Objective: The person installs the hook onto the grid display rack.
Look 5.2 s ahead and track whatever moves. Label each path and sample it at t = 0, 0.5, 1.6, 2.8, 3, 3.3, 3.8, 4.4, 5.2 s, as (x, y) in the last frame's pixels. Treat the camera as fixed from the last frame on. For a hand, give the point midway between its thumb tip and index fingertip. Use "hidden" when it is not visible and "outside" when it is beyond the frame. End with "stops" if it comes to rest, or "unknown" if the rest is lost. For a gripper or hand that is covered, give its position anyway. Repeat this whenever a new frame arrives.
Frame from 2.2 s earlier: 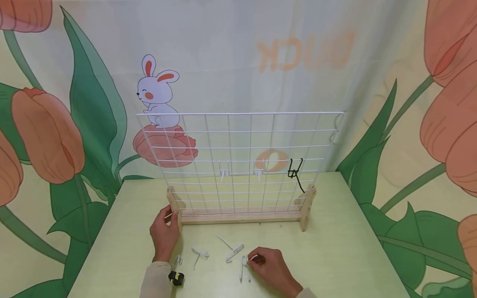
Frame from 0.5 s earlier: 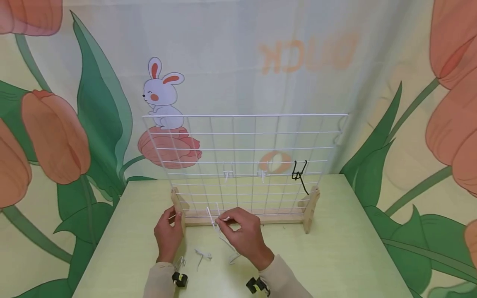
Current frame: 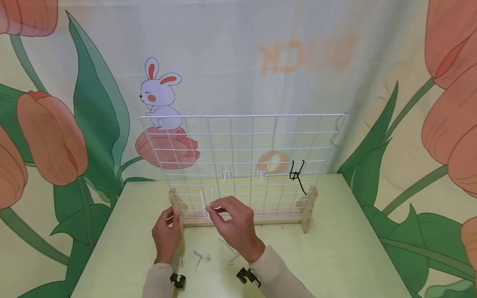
white wire hook: (207, 205) (197, 188) (185, 168) (188, 178) stops
right hand: (211, 204) (201, 188) (186, 170) (187, 184) (189, 187) (193, 193) (214, 206) (230, 234) (237, 242)

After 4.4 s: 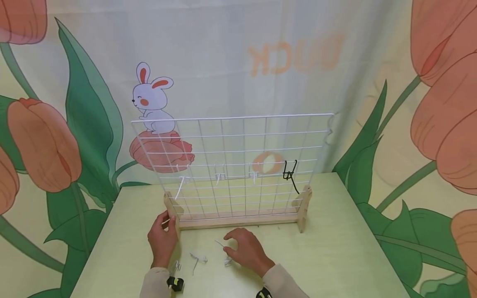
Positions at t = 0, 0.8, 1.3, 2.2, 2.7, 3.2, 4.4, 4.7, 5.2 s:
white wire hook: (227, 257) (231, 256) (233, 253) (234, 252) (236, 254) (236, 253) (242, 250) (242, 243) (249, 227)
right hand: (226, 235) (233, 243) (238, 244) (235, 247) (240, 244) (241, 244) (246, 239) (247, 233) (252, 219)

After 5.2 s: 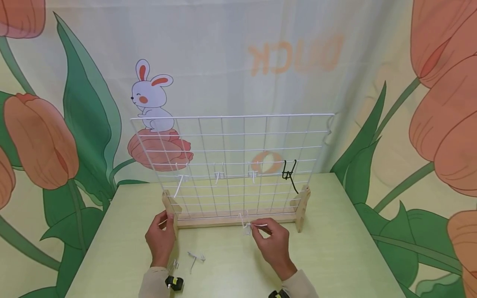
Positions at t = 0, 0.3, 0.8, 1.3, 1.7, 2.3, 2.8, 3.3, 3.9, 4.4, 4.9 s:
white wire hook: (248, 226) (254, 217) (265, 200) stops
right hand: (250, 219) (256, 211) (266, 197) (269, 193) (267, 197) (266, 200) (265, 206) (248, 220) (222, 236) (205, 243) (202, 248)

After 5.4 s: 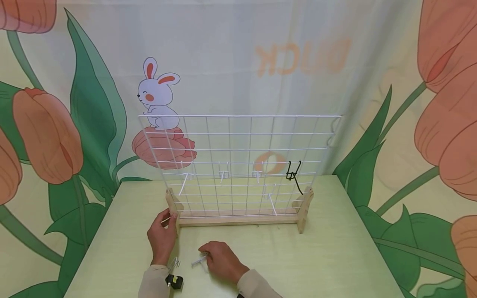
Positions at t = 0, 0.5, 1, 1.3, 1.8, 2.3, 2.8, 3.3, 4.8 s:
white wire hook: (200, 262) (202, 262) (203, 262) (203, 262) (203, 265) (204, 265) (208, 260) (211, 248) (235, 196)
right hand: (206, 245) (207, 243) (212, 252) (210, 259) (212, 255) (213, 253) (212, 246) (215, 236) (234, 192)

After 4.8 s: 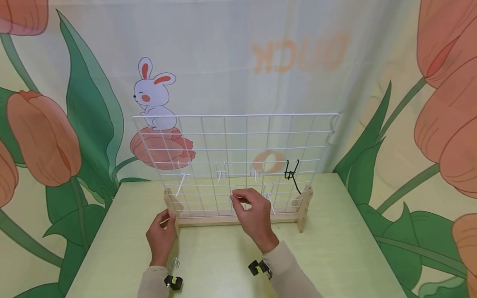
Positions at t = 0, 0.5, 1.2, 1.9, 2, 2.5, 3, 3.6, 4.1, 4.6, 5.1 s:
left hand: (178, 207) (177, 207) (177, 207) (178, 207) (178, 207) (177, 207) (177, 209) (180, 219) (182, 232) (183, 242) (181, 250)
right hand: (232, 192) (235, 189) (235, 197) (239, 204) (240, 205) (251, 210) (278, 213) (302, 202) (303, 198) stops

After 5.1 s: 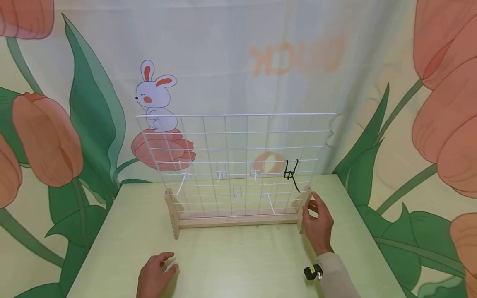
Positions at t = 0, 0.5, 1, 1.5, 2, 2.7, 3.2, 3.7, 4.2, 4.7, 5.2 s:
white wire hook: (171, 268) (173, 267) (175, 265) (174, 266) (175, 267) (176, 266) (175, 265) (175, 256) (176, 245) (175, 230) (180, 214)
left hand: (181, 251) (181, 257) (183, 254) (178, 249) (180, 255) (180, 258) (180, 257) (179, 248) (181, 238) (180, 224) (186, 208)

